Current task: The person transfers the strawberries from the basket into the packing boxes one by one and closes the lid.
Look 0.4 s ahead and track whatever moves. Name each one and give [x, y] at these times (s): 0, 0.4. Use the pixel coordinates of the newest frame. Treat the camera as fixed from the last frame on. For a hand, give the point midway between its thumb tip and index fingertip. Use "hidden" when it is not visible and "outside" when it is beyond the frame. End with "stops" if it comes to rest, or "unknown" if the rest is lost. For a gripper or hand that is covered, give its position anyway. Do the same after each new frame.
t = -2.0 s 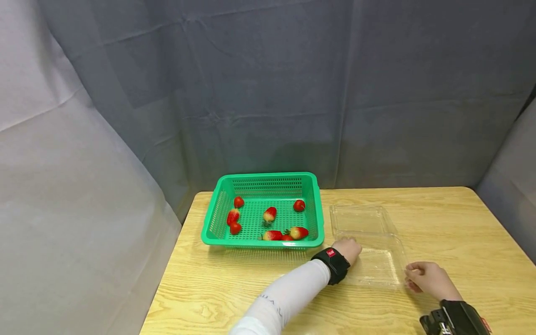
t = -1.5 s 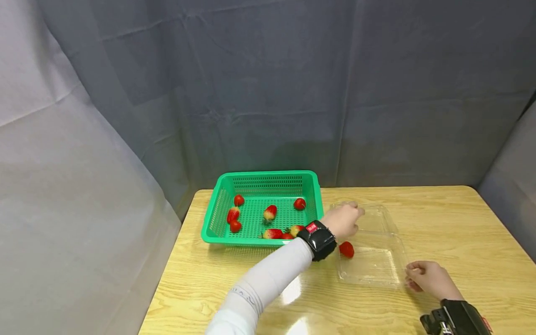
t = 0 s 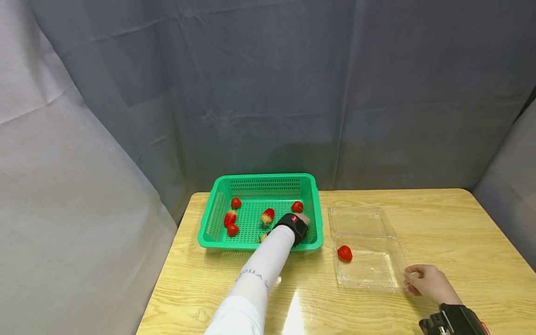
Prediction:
left hand: [308, 227] [306, 212]

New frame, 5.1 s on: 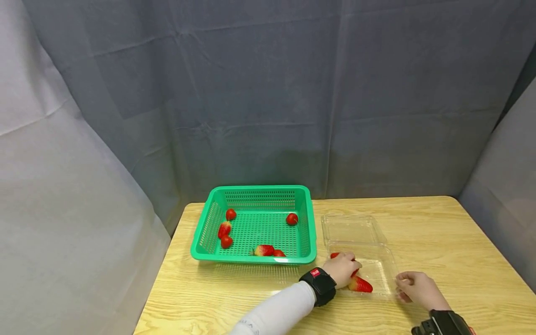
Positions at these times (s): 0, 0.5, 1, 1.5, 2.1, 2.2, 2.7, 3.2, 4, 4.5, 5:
small red strawberry with stem: [291, 219] [291, 219] [291, 219] [291, 219] hidden hidden hidden [332, 200] hidden hidden [352, 261]
left hand: [361, 270] [361, 274] [344, 219] [306, 213] [301, 221] [300, 222] [299, 220] [337, 200] [363, 260] [366, 257] [307, 194]

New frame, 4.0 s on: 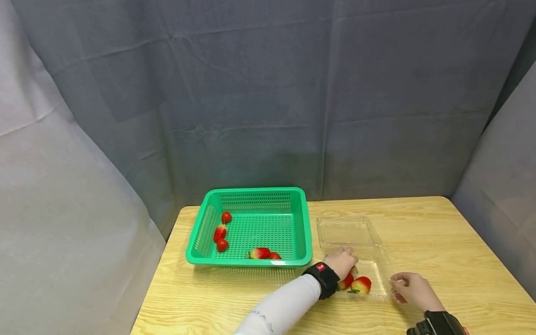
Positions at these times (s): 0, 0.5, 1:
left hand: [358, 261] [361, 258] [302, 197]

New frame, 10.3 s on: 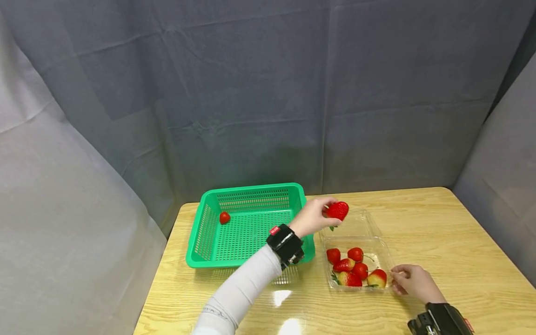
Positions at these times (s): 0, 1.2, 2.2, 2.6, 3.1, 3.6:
red strawberry: hidden [277, 255] [277, 255] [280, 255] [283, 246] [303, 206]

